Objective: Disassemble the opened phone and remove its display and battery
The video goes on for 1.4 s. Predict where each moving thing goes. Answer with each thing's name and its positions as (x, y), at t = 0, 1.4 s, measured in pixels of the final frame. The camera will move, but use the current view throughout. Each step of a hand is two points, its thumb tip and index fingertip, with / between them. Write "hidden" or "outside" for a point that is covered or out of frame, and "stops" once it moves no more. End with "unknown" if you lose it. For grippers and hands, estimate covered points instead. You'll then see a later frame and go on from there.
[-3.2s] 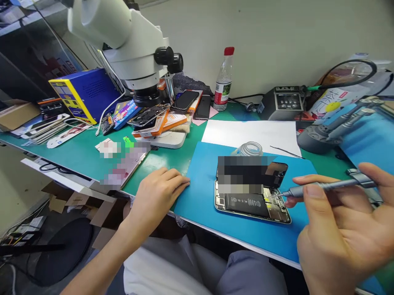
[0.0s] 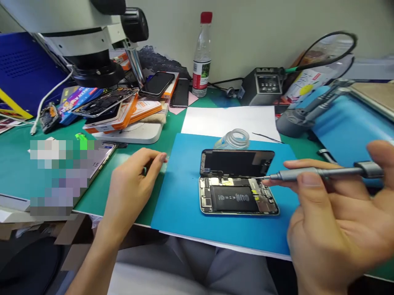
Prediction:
left hand: (164, 157)/(165, 163) (231, 196)/(236, 189)

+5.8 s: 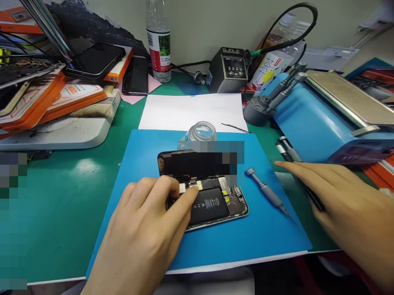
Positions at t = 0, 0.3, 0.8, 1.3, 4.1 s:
gray precision screwdriver: (268, 193) (268, 193) (292, 184) (236, 162) (224, 165)
left hand: (184, 198)/(196, 188) (185, 199)/(196, 187) (182, 199)/(197, 189) (188, 201)/(196, 188) (192, 193)/(195, 188)
right hand: (311, 193)/(278, 161) (282, 182)/(272, 163) (290, 186)/(290, 174) (225, 174)/(256, 130) (209, 176)/(236, 126)

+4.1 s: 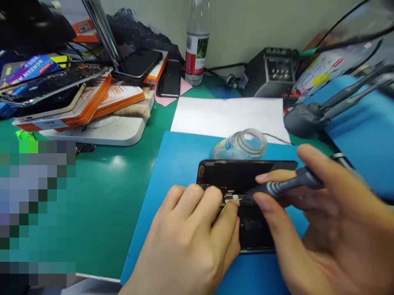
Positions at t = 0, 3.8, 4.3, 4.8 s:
gray precision screwdriver: (280, 187) hidden (266, 198) (270, 194)
left hand: (234, 213)/(233, 207) (217, 204)/(218, 208) (216, 204)/(215, 216) (217, 204)/(222, 200)

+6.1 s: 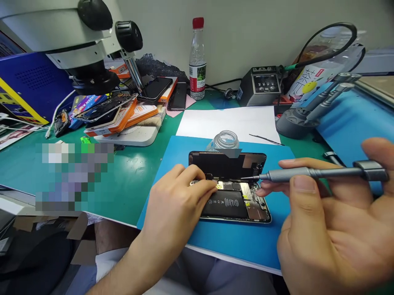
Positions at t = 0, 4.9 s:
left hand: (210, 184)/(216, 185) (217, 198)/(211, 190)

